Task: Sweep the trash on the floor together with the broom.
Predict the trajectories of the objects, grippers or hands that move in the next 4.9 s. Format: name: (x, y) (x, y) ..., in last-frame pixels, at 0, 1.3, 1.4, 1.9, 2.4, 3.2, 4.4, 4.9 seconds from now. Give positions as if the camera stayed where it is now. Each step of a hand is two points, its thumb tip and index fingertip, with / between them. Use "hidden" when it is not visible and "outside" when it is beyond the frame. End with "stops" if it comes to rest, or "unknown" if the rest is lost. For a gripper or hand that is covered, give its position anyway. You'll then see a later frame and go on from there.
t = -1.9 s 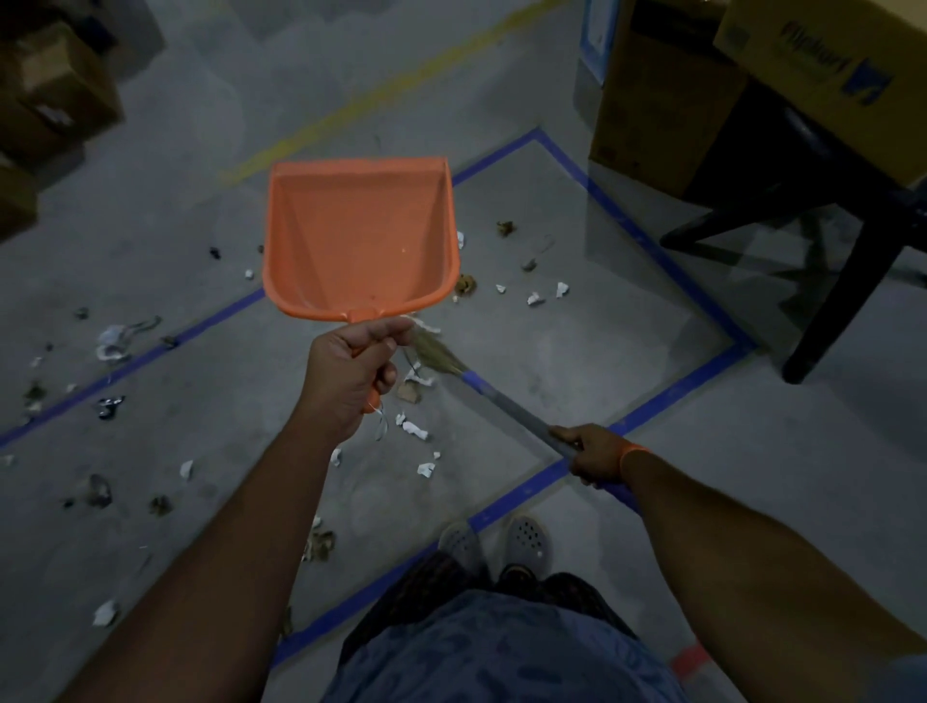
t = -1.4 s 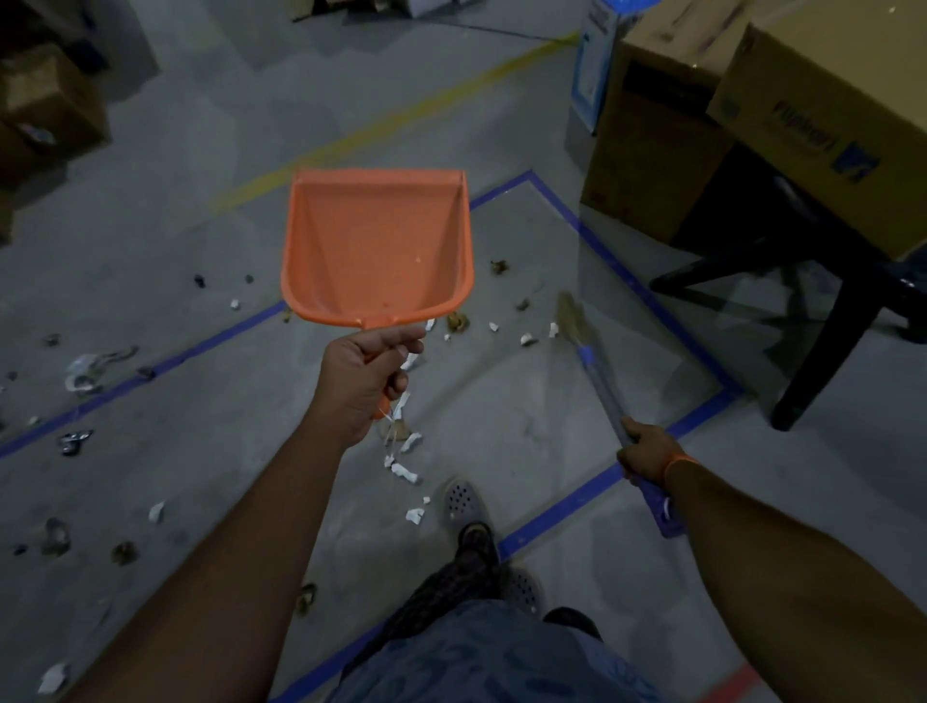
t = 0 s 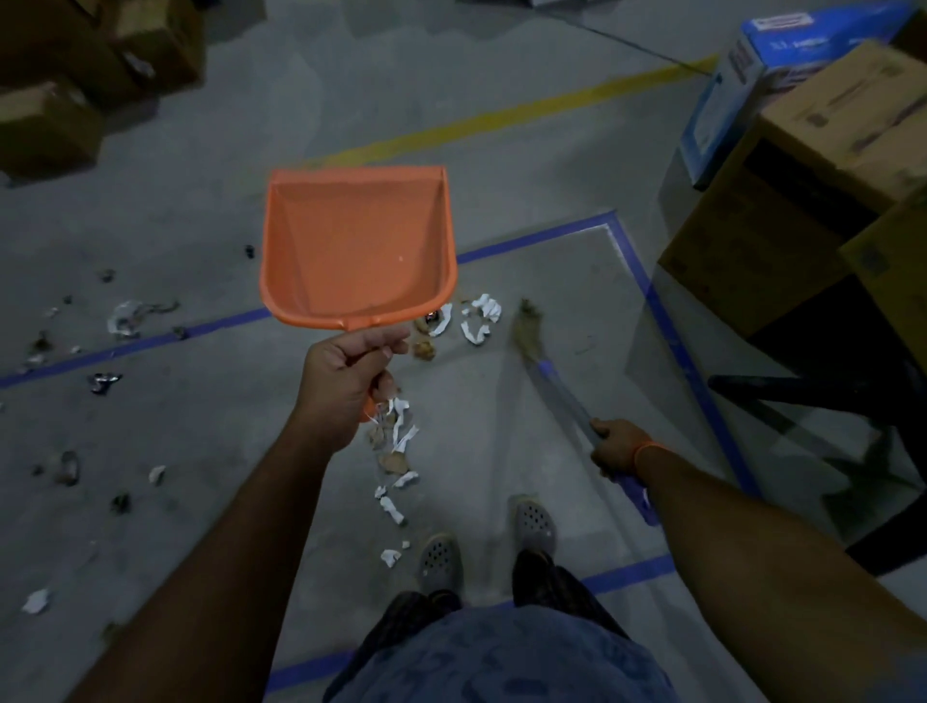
orange plastic dustpan: (359, 251) (375, 258) (366, 251) (324, 209) (229, 188) (246, 76) (236, 78) (222, 58)
grass broom with grey and blue handle: (572, 406) (548, 461) (515, 451) (549, 342) (445, 332) (493, 189) (441, 233) (431, 163)
paper and cardboard scraps: (395, 442) (395, 442) (395, 442) (395, 442) (341, 328) (372, 218) (379, 201) (364, 176)
left hand: (384, 352)/(402, 332) (401, 359)/(420, 338) (396, 351)/(412, 330) (365, 310)/(379, 287) (286, 272)/(294, 247) (318, 150)/(320, 126) (309, 146)/(309, 119) (297, 124)/(296, 101)
right hand: (605, 459)/(594, 427) (595, 525)/(577, 485) (569, 510)/(552, 470) (588, 389)/(573, 355) (505, 353)/(478, 336) (538, 202)/(516, 192) (501, 221)/(470, 227) (476, 171)/(454, 166)

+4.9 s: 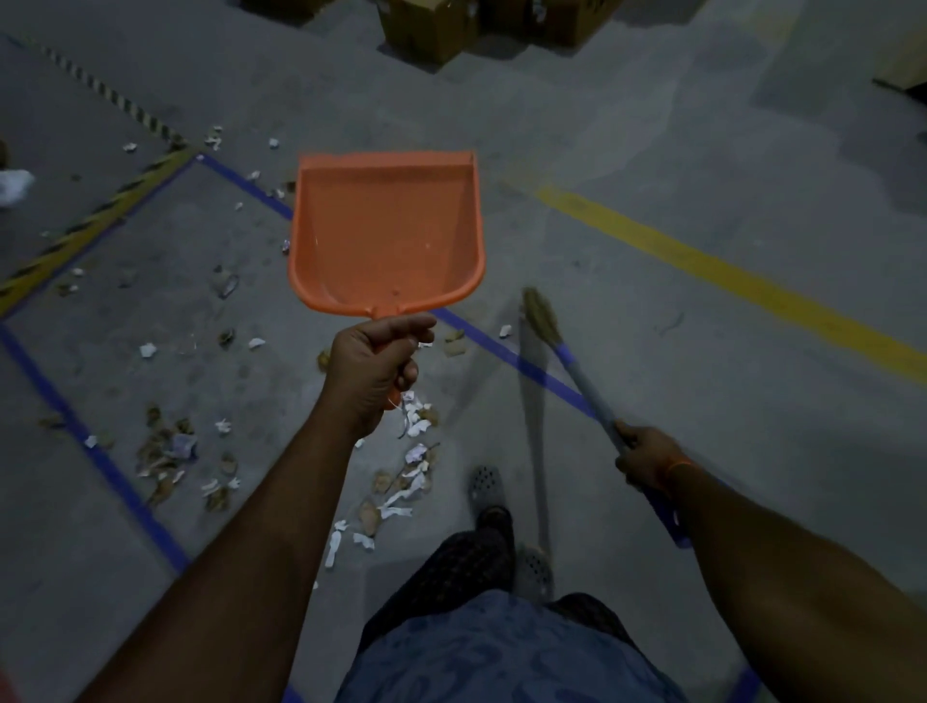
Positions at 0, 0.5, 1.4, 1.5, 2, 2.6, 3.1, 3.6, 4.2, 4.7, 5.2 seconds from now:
orange plastic dustpan: (387, 236) (310, 180) (300, 103) (305, 88) (327, 30) (239, 45) (183, 16) outside outside outside outside
grass broom with grey and blue handle: (594, 399) (491, 365) (497, 261) (483, 251) (534, 165) (418, 194) (400, 123) (354, 102) (349, 97) (350, 56) (342, 72)
paper and cardboard scraps: (406, 467) (389, 377) (396, 497) stops
left hand: (409, 343)/(427, 323) (350, 270)/(362, 249) (350, 182)/(358, 156) (357, 164)/(363, 142) (380, 108)/(385, 82) (302, 107)/(301, 85) (245, 75)/(245, 52) (237, 17)/outside outside outside outside
right hand: (625, 463)/(617, 423) (543, 398)/(519, 376) (548, 274)/(527, 268) (545, 257)/(516, 255) (574, 187)/(556, 175) (483, 187)/(455, 193) (431, 130)/(420, 131) (417, 85)/(393, 96) (386, 85)/(374, 97) (394, 55)/(379, 57) (371, 66)/(368, 75)

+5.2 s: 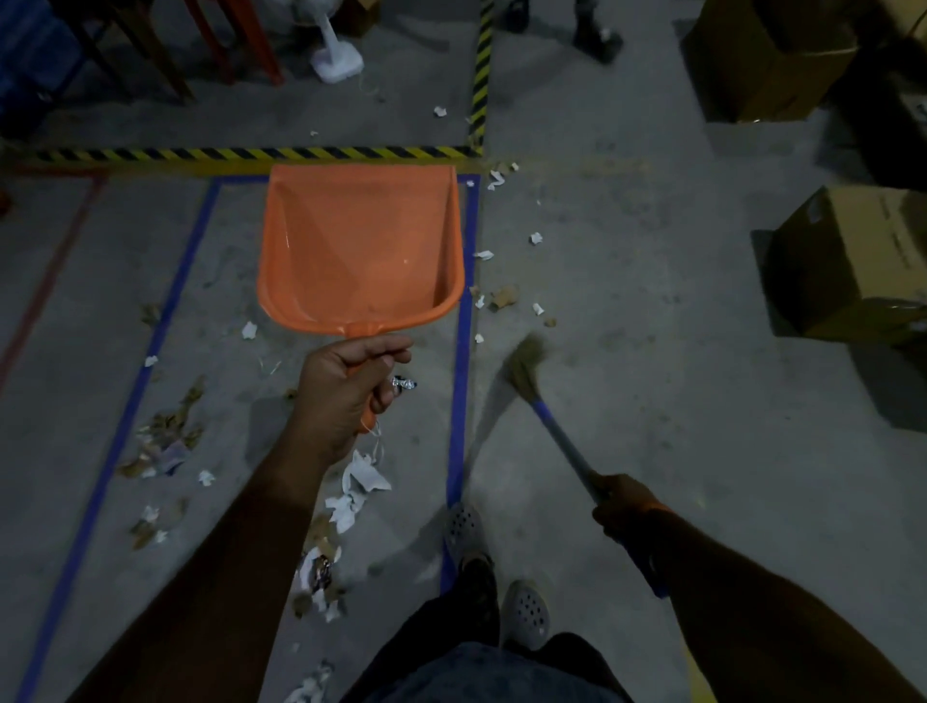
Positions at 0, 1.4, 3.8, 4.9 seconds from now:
orange plastic dustpan: (362, 252) (365, 93) outside outside
grass broom with grey and blue handle: (569, 451) (484, 310) (522, 112) (487, 93)
left hand: (388, 360)/(406, 341) (393, 185)/(406, 165) outside outside
right hand: (600, 516)/(596, 489) (538, 336)/(519, 317) (569, 117)/(555, 120) (537, 93)/(522, 101)

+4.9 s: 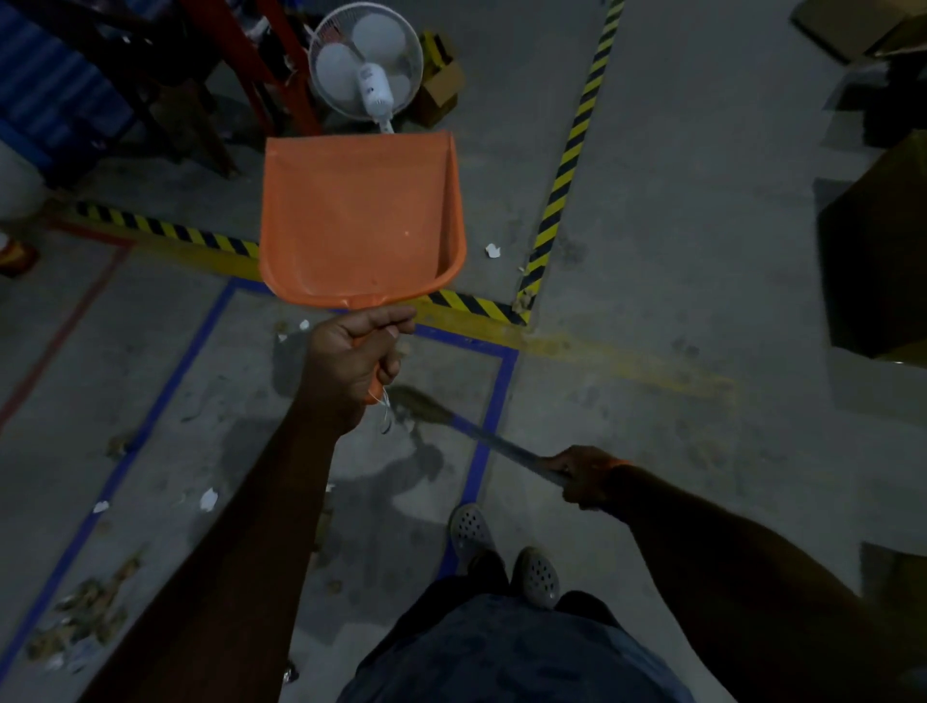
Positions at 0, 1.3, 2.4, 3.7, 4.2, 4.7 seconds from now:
orange plastic dustpan: (362, 225) (366, 89) (324, 63) (249, 50) (242, 23) outside
grass broom with grey and blue handle: (503, 448) (505, 319) (475, 280) (412, 236) (414, 205) (417, 178)
left hand: (391, 330)/(408, 311) (409, 191)/(422, 161) (366, 155)/(377, 125) (303, 132)/(308, 110) unknown
right hand: (572, 492)/(551, 470) (577, 335)/(546, 320) (543, 292)/(516, 280) (477, 249)/(450, 241) unknown

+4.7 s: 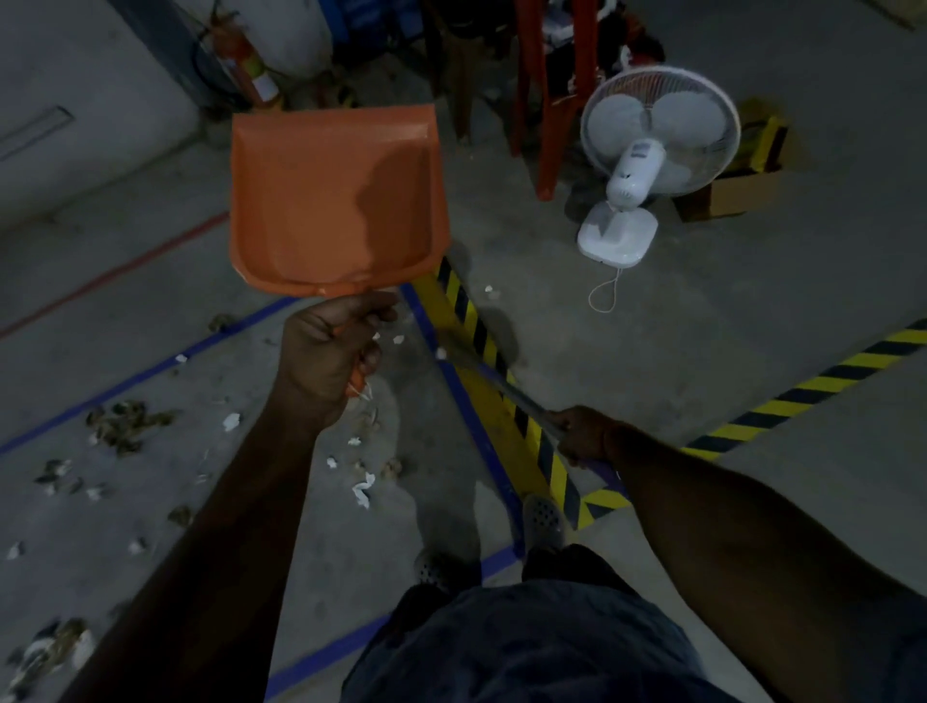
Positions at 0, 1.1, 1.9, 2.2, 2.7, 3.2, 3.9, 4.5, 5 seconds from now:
orange plastic dustpan: (339, 204) (127, 395) (54, 445) (11, 399) (57, 272) (44, 234) outside outside outside
grass broom with grey and blue handle: (519, 399) (400, 539) (376, 576) (367, 483) (347, 425) (331, 377) (318, 463) (281, 534) (212, 669)
left hand: (370, 323)/(390, 302) (188, 506)/(204, 485) (140, 548)/(158, 520) (107, 497)/(120, 473) (137, 361)/(145, 343) (125, 316)/(134, 299) outside outside outside
right hand: (562, 449)/(552, 416) (455, 615)/(444, 557) (435, 631)/(420, 576) (428, 547)/(416, 498) unknown

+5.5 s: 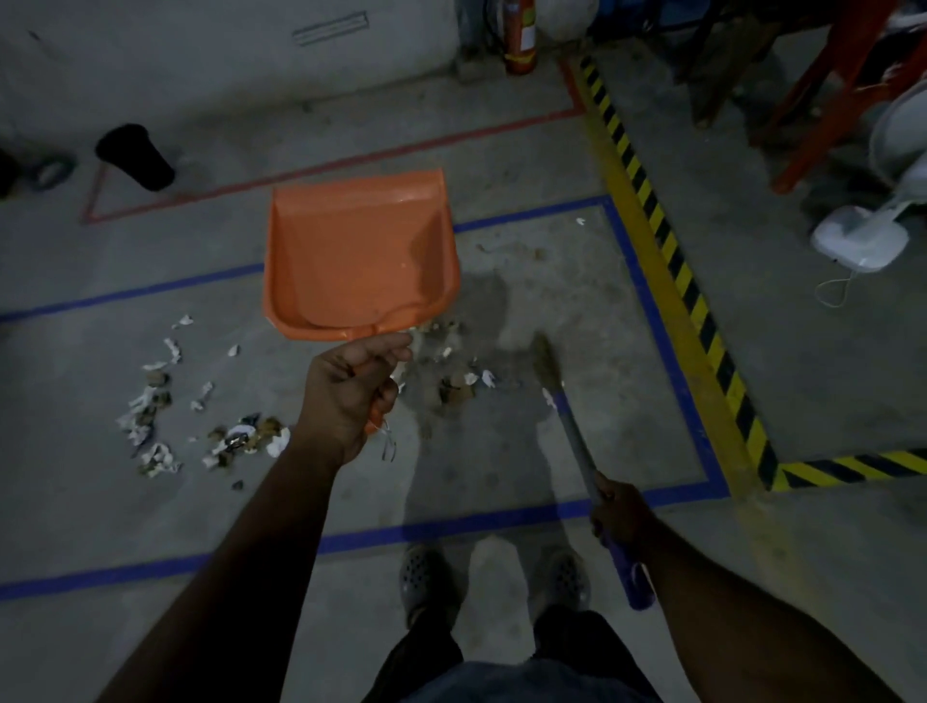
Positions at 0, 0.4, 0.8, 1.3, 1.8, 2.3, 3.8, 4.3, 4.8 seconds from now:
orange plastic dustpan: (361, 258) (221, 291) (177, 290) (180, 291) (207, 246) (306, 133) outside outside outside
grass broom with grey and blue handle: (578, 445) (448, 474) (393, 450) (394, 478) (424, 414) (444, 354) (541, 161) (515, 149) (491, 138)
left hand: (387, 358)/(406, 343) (247, 388)/(264, 374) (207, 385)/(224, 368) (208, 385)/(223, 367) (235, 339)/(253, 325) (336, 219)/(348, 202) (414, 30)/(425, 20) unknown
right hand: (600, 522)/(599, 477) (466, 540)/(462, 512) (424, 525)/(426, 477) (409, 539)/(410, 506) (445, 481)/(451, 439) (478, 389)/(469, 373) (565, 191)/(561, 179) unknown

